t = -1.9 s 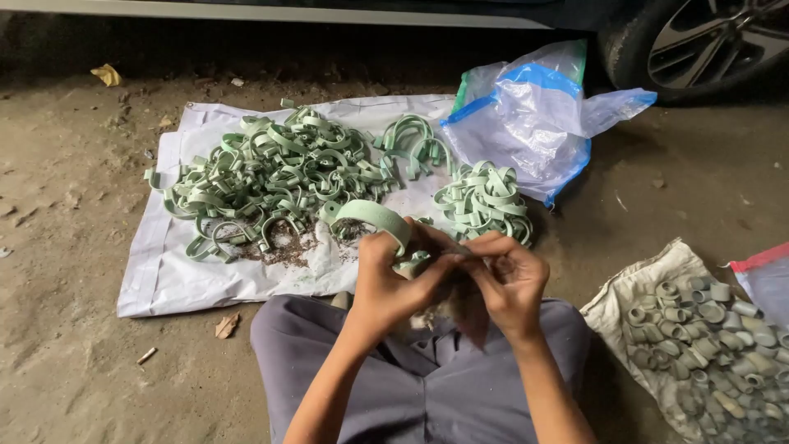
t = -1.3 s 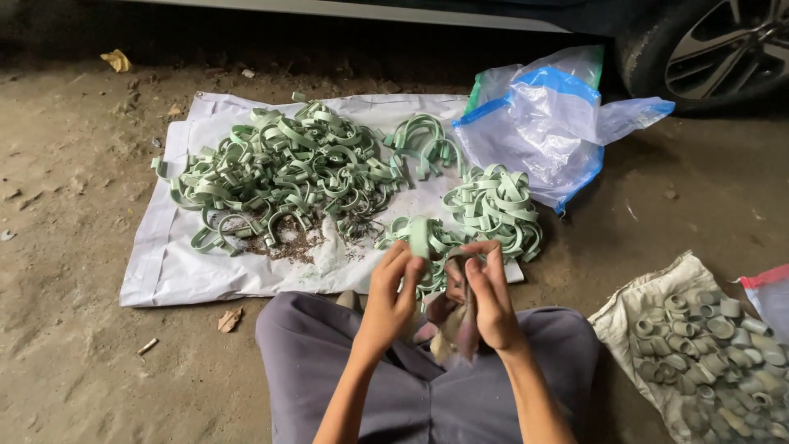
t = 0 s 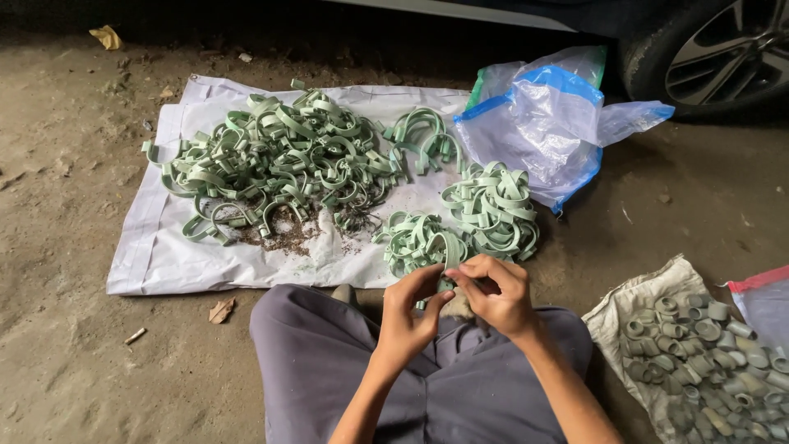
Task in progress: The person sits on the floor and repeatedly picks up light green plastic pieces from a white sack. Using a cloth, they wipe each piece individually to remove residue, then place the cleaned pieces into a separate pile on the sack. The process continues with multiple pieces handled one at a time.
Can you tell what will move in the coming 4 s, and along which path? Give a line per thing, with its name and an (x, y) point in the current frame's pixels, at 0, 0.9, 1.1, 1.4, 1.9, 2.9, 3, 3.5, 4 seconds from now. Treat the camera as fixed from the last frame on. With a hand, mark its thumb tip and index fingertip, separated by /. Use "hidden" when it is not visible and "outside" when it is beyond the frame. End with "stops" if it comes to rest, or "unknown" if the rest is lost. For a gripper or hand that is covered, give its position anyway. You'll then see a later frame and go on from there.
pink and beige cloth rag: (461, 303) (473, 325) (463, 327) (461, 325) (461, 334) (491, 344) (491, 342) (483, 350) (480, 353)
light green plastic clamp: (444, 266) (454, 281) (447, 274) (447, 279) (458, 284) (428, 243) (428, 232) (416, 237) (497, 261)
left hand: (454, 292)/(447, 264) (462, 307)/(459, 289) (452, 294)/(453, 291) (455, 301)/(451, 302) (441, 300)/(453, 311) (420, 258)/(430, 256) (422, 246)/(433, 241) (418, 244)/(421, 239) (442, 266)/(465, 272)
right hand: (450, 269)/(461, 276) (462, 275)/(478, 285) (456, 285)/(464, 288) (463, 276)/(465, 284) (477, 273)/(475, 281) (510, 306)/(523, 317) (512, 310)/(528, 319) (498, 326)/(512, 333) (491, 331)/(506, 341)

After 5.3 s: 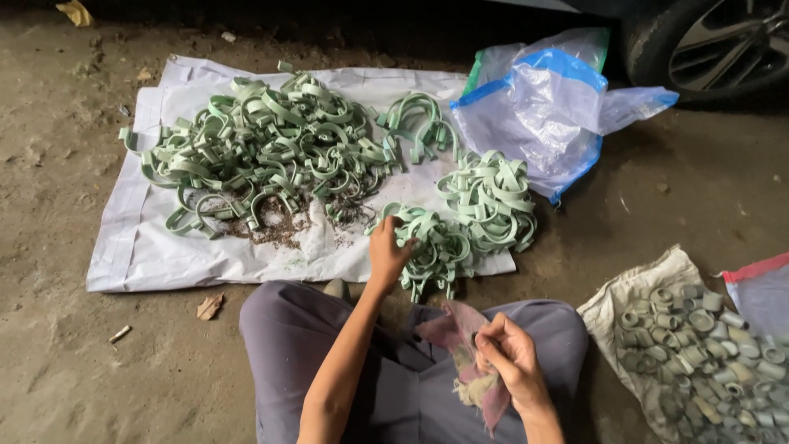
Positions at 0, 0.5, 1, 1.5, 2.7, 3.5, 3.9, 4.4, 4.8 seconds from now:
pink and beige cloth rag: (472, 358) (509, 324) (503, 351) (503, 351) (409, 274) hidden hidden (445, 311) (449, 314)
light green plastic clamp: (181, 221) (181, 221) (181, 221) (181, 221) (181, 221) (170, 215) (167, 204) (296, 159) (423, 265)
left hand: (418, 239)/(402, 226) (498, 332)/(504, 306) (472, 338)/(473, 326) (478, 257)/(500, 264) (413, 271)/(399, 243) (209, 219)/(187, 212) (189, 205)/(185, 197) (298, 177)/(298, 170) (423, 298)/(436, 280)
right hand: (477, 340)/(490, 345) (542, 307)/(585, 280) (503, 341)/(547, 270) (511, 359)/(513, 301) (437, 283)/(441, 276) unknown

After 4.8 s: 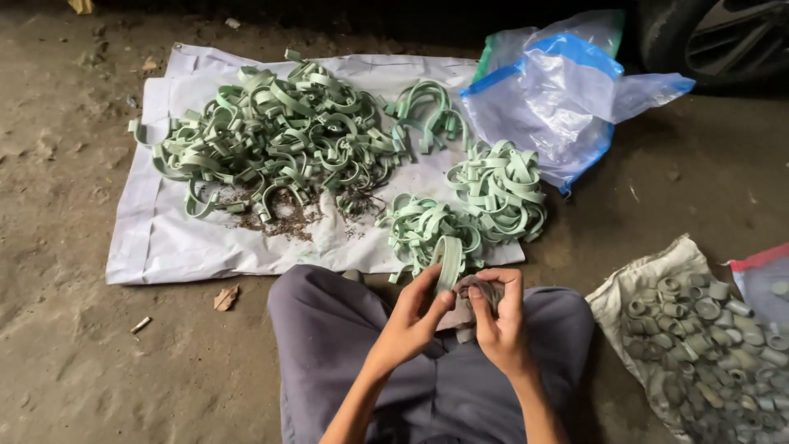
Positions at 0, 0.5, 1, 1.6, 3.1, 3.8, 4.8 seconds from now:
pink and beige cloth rag: (470, 303) (462, 325) (464, 329) (475, 334) (505, 345) (508, 342) (514, 366)
light green plastic clamp: (449, 259) (442, 278) (455, 282) (467, 283) (506, 312) (501, 309) (515, 324)
left hand: (448, 290)/(458, 272) (455, 324)/(456, 291) (451, 322)/(450, 310) (457, 333)/(462, 311) (470, 333)/(480, 339) (459, 335)/(471, 342) (469, 339)/(477, 337)
right hand: (475, 289)/(481, 278) (465, 304)/(468, 291) (461, 312)/(464, 300) (474, 313)/(472, 306) (500, 319)/(501, 305) (500, 329)/(497, 317) (504, 353)/(503, 338)

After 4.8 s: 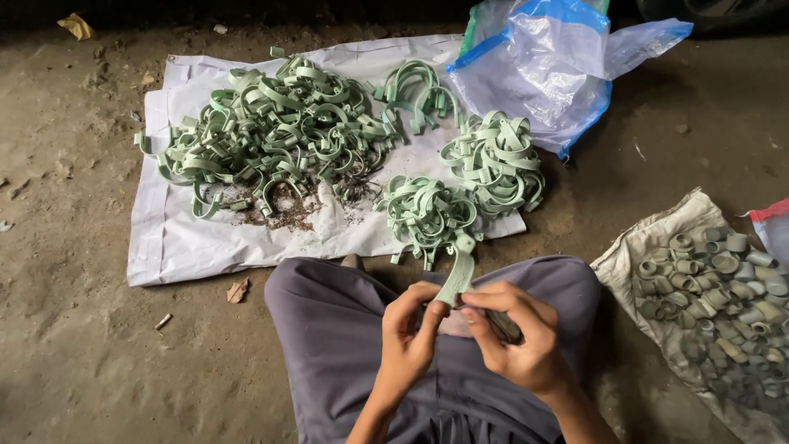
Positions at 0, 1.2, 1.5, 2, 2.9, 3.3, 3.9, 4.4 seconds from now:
pink and beige cloth rag: (478, 321) (505, 314) (483, 325) (491, 312) (512, 315) (523, 262) (500, 276) (503, 285)
light green plastic clamp: (459, 274) (463, 288) (468, 280) (463, 287) (434, 282) (438, 290) (460, 307) (426, 311)
left hand: (439, 301)/(451, 300) (435, 322)/(444, 322) (443, 314)/(454, 301) (433, 319)/(439, 321) (425, 315)/(444, 312) (430, 321)/(430, 325) (448, 323)/(452, 336) (416, 335)/(424, 345)
right hand: (468, 309)/(467, 295) (505, 296)/(502, 291) (473, 313)/(469, 300) (457, 326)/(454, 321) (511, 304)/(523, 291) (486, 292)/(478, 270) (504, 283)/(491, 279) (512, 263)/(499, 261)

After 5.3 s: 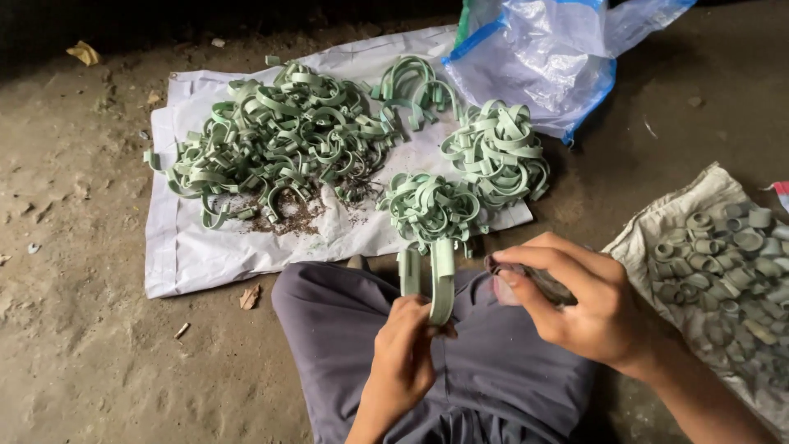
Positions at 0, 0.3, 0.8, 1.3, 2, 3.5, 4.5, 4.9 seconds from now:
pink and beige cloth rag: (524, 285) (487, 297) (509, 318) (479, 316) (474, 303) (476, 328) (476, 310) (477, 310)
light green plastic clamp: (441, 290) (434, 299) (462, 297) (457, 259) (442, 275) (464, 278) stops
left hand: (423, 325)/(440, 321) (444, 321)/(451, 310) (438, 319)/(450, 318) (432, 326)/(401, 288) (429, 311)/(437, 319) (437, 326)/(458, 310) (450, 328)/(462, 306) (444, 332)/(463, 329)
right hand: (507, 276)/(501, 257) (483, 282)/(476, 267) (495, 297)/(474, 281) (460, 301)/(457, 292) (481, 304)/(488, 276) (455, 320)/(444, 309) (462, 309)/(451, 294) (466, 303)/(455, 290)

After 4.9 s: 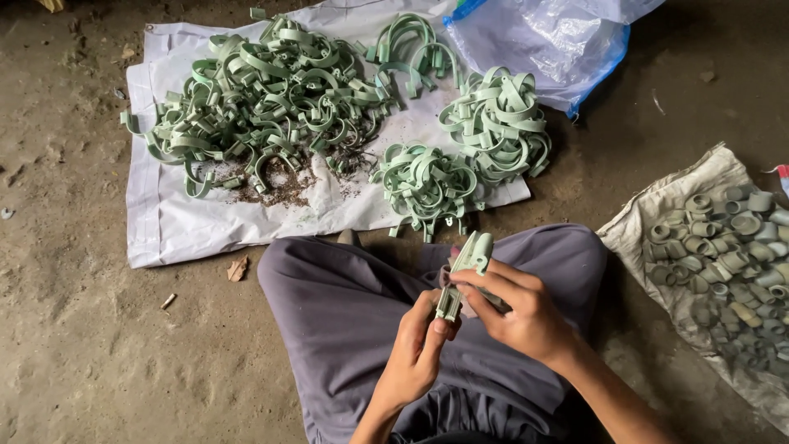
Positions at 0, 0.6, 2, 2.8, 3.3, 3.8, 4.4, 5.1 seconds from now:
pink and beige cloth rag: (475, 296) (473, 294) (492, 243) (460, 272) (486, 249) (478, 240) (491, 228) (464, 276)
light green plastic clamp: (464, 265) (461, 251) (452, 275) (453, 265) (462, 268) (466, 285) (436, 270) (438, 293)
left hand: (440, 319)/(459, 314) (441, 312)/(455, 300) (424, 307)/(442, 321) (439, 297)/(444, 302) (446, 300)/(457, 309) (446, 309)/(452, 311) (436, 298)/(436, 306) (437, 308)/(440, 304)
right hand: (464, 288)/(453, 275) (461, 282)/(450, 267) (472, 246)/(463, 240) (454, 277)/(451, 266) (479, 259)/(460, 257) (487, 230)/(486, 223) (508, 207)/(508, 198) (470, 272)/(470, 260)

